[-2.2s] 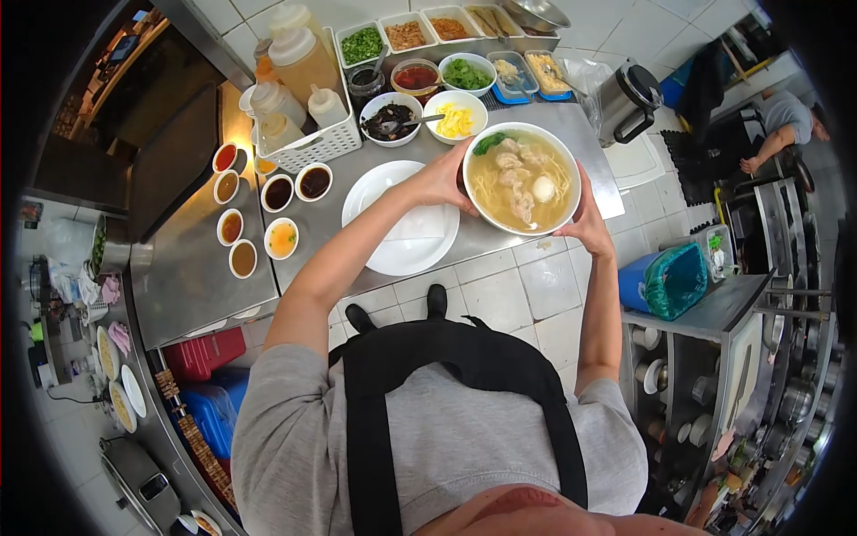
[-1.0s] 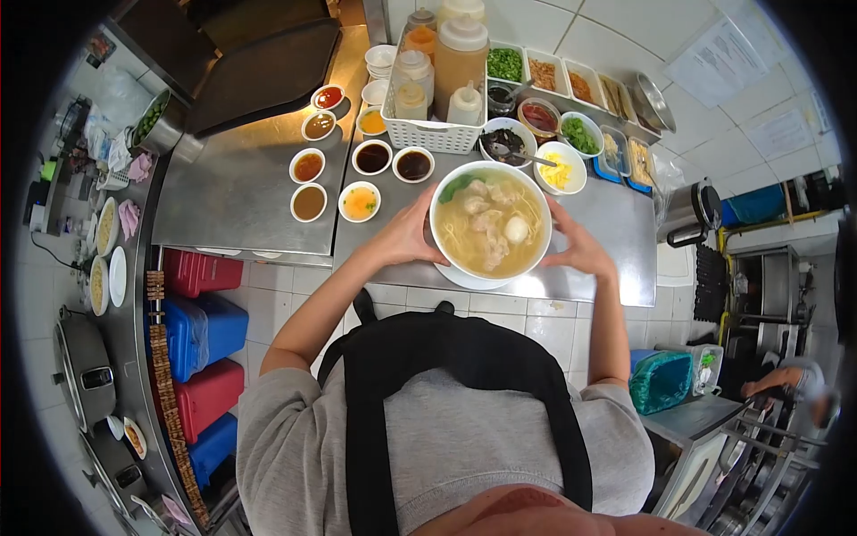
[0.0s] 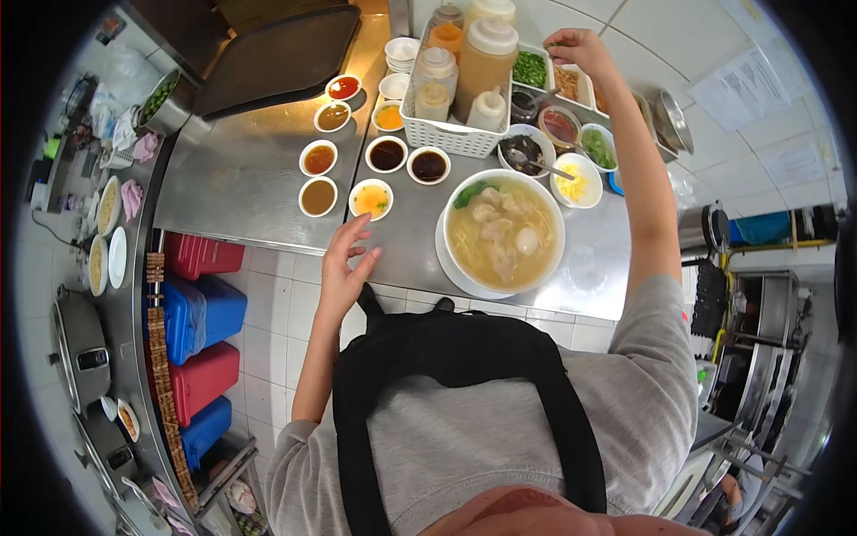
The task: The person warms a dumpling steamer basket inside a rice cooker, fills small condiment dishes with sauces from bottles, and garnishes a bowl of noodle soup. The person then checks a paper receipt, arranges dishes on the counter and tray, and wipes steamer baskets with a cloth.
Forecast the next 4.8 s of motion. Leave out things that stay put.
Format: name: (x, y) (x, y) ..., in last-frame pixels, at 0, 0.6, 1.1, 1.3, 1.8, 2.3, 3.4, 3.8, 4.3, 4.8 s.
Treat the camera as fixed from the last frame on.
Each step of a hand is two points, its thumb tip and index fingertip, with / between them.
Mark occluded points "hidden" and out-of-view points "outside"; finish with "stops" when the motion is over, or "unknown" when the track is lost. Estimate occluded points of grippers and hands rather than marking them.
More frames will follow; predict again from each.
white bowl of noodle soup: (503, 232) (503, 232) (503, 232) (503, 232) (503, 232) (503, 232) (479, 245) (325, 261) (221, 221) (217, 164)
white underliner plate: (453, 265) (453, 265) (453, 265) (453, 265) (453, 265) (453, 265) (452, 293) (332, 305) (239, 265) (222, 205)
left hand: (377, 253)/(370, 215) (379, 259)/(377, 230) (357, 276)/(350, 251) (365, 269)/(362, 244) (390, 264)/(389, 241) (416, 256)/(416, 232) (405, 253)/(409, 227) (259, 279)/(263, 248) (177, 245)/(186, 225) (178, 185)/(186, 171)
right hand: (547, 55)/(541, 48) (583, 78)/(578, 75) (558, 84)/(556, 71) (560, 86)/(558, 78) (588, 70)/(584, 64) (584, 188)/(579, 177) (547, 228)/(531, 213) (392, 227)/(377, 215) (263, 177)/(258, 175) (252, 126)/(250, 123)

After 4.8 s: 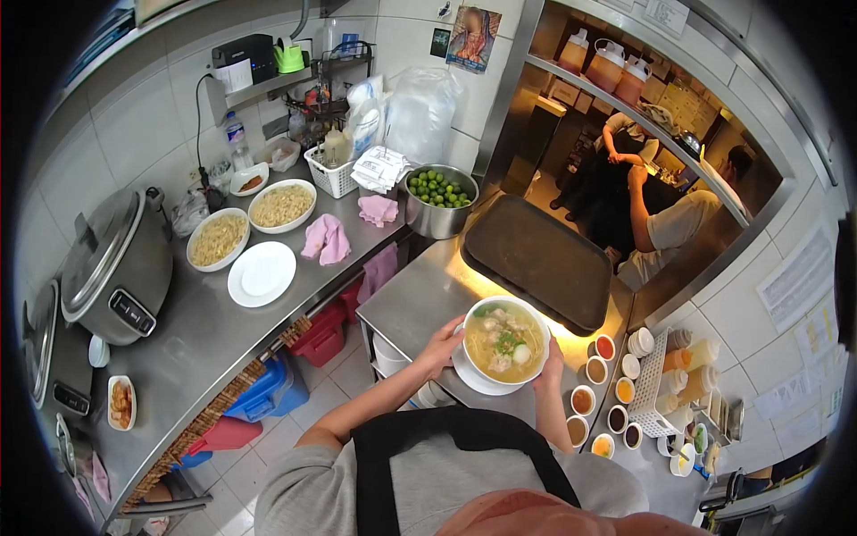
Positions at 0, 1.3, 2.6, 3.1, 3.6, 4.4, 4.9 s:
white bowl of noodle soup: (505, 342) (479, 307) stops
white underliner plate: (479, 377) (458, 330) stops
large steel rice cooker lid: (98, 248) (98, 248) (98, 248) (94, 248) (50, 255) (62, 250) (109, 246)
bamboo steamer basket with three dumplings: hidden hidden hidden hidden (126, 268) (126, 198) (230, 219)
left hand: (465, 330)/(466, 316) (364, 311)/(381, 277) (96, 237)/(85, 229) (73, 216)/(76, 219) unknown
right hand: (552, 337)/(541, 326) (382, 289)/(346, 294) (201, 262)/(196, 276) (144, 200)/(144, 202) (120, 236)/(121, 236) (128, 177)/(129, 178) (245, 191)/(247, 187)

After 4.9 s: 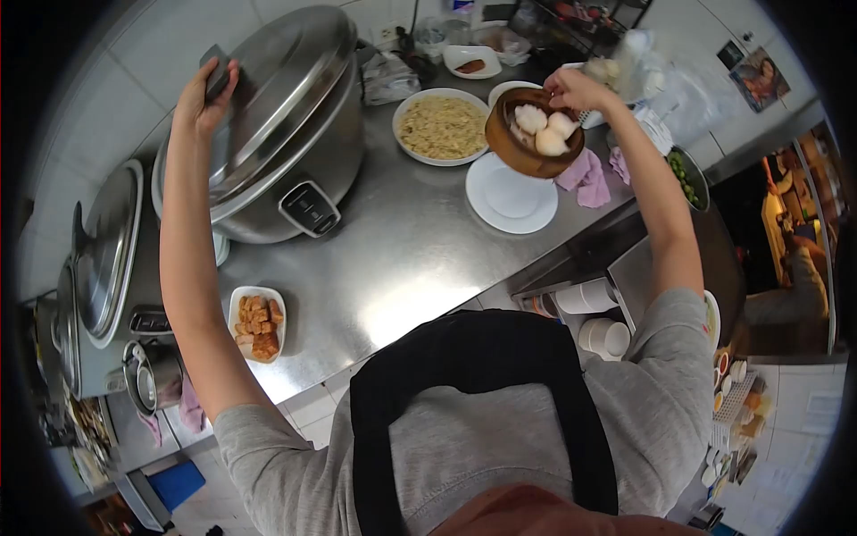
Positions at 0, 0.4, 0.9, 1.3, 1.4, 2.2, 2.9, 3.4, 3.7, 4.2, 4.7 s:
bamboo steamer basket with three dumplings: (536, 133) (555, 154) (598, 160) (604, 177) (612, 181) (629, 187) (518, 184) (539, 188) (539, 188) (526, 187) (707, 252)
round white plate: (512, 193) (512, 193) (512, 193) (512, 193) (512, 193) (512, 193) (512, 193) (512, 193) (512, 193) (509, 209) (687, 266)
left hand: (213, 58)/(221, 62) (211, 70)/(222, 72) (205, 73)/(221, 75) (206, 73)/(222, 77) (205, 73)/(221, 77) (204, 76)/(217, 78) (205, 78)/(217, 81) (200, 80)/(212, 80) (337, 121)/(316, 103) (493, 175)/(486, 167) (691, 233)/(683, 223)
right hand: (553, 104)/(548, 96) (576, 129)/(576, 122) (617, 150)/(619, 144) (626, 164)/(625, 157) (635, 171)/(635, 167) (639, 175)/(635, 169) (536, 165)/(542, 158) (597, 222)/(600, 207) (617, 301)/(616, 292) (555, 181)/(548, 175) (726, 259)/(719, 250)

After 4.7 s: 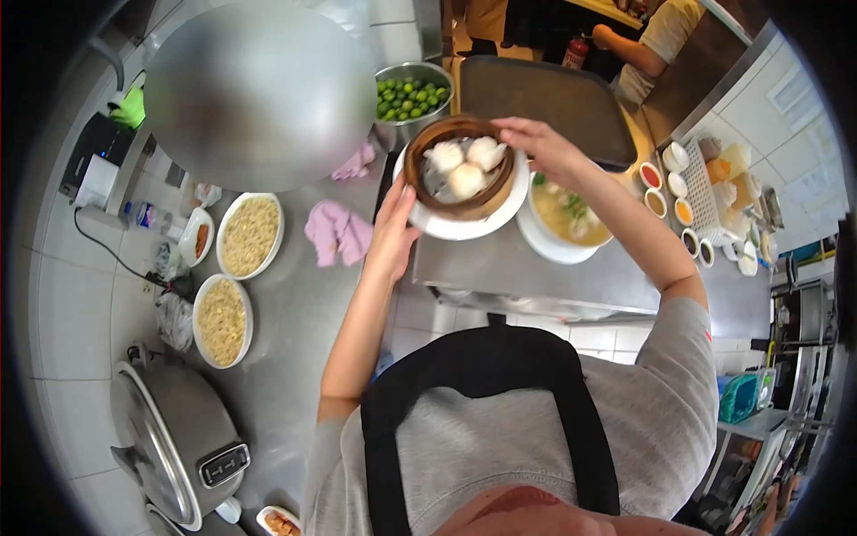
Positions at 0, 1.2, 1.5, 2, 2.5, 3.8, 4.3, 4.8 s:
white bowl of noodle soup: (570, 212) (570, 212) (570, 212) (570, 212) (570, 212) (570, 212) (577, 199) (610, 150)
white underliner plate: (548, 243) (548, 243) (548, 243) (548, 243) (548, 243) (548, 243) (558, 244) (593, 192)
bamboo steamer basket with three dumplings: (459, 166) (506, 112) stops
round white plate: (463, 201) (504, 130) stops
white bowl of fried rice: (249, 234) (249, 234) (254, 234) (400, 151) (594, 69) (521, 76) stops
left hand: (409, 188)/(408, 172) (261, 256)/(259, 257) (264, 265)/(258, 261) (370, 217)/(357, 193) (541, 79)/(516, 65) (496, 181)/(489, 181) (533, 196)/(526, 187) (572, 141)/(559, 135)
right hand: (499, 133)/(488, 127) (539, 77)/(528, 74) (560, 94)/(537, 87) (515, 168)/(498, 138) (627, 102)/(616, 96) (579, 101)/(574, 105) (619, 191)/(602, 191) (645, 144)/(631, 145)

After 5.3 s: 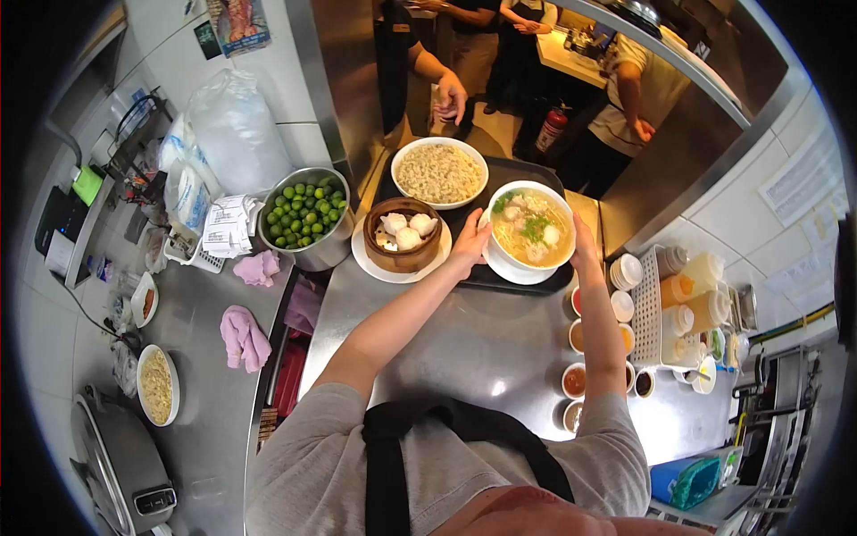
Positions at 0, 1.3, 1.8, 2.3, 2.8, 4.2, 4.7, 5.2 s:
paper receipt: hidden hidden (367, 351) (404, 353) stops

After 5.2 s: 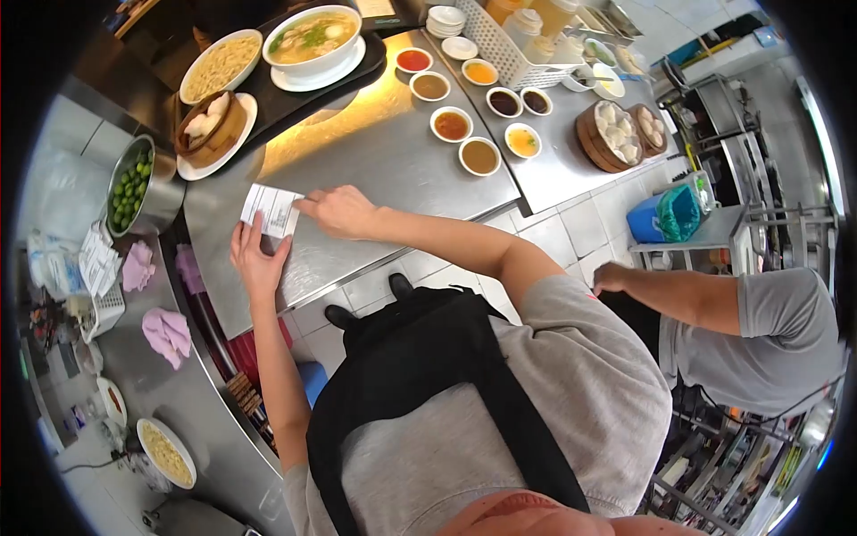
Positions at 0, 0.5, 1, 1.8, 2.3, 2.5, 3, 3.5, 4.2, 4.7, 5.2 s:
paper receipt: (272, 210) (269, 210) (267, 209) (76, 247) hidden hidden hidden hidden hidden hidden hidden
plain white plate: hidden hidden hidden hidden hidden hidden hidden hidden hidden (628, 214) (474, 215)
left hand: (287, 239)/(260, 213) (287, 239)/(258, 216) (287, 241)/(257, 215) (69, 242)/(66, 243) (146, 213)/(126, 215) (215, 234)/(189, 235) (267, 390)/(252, 403) (218, 335)/(195, 349) (336, 200)/(291, 194) (474, 201)/(466, 186) (406, 207)/(433, 198)
right hand: (323, 217)/(303, 204) (308, 229)/(289, 227) (292, 231)/(279, 227) (453, 233)/(446, 207) (608, 205)/(600, 210) (600, 180)/(603, 182) (582, 155)/(587, 156) (593, 150)/(598, 151) (595, 152)/(601, 153) (647, 231)/(652, 229) (524, 202)/(527, 179)

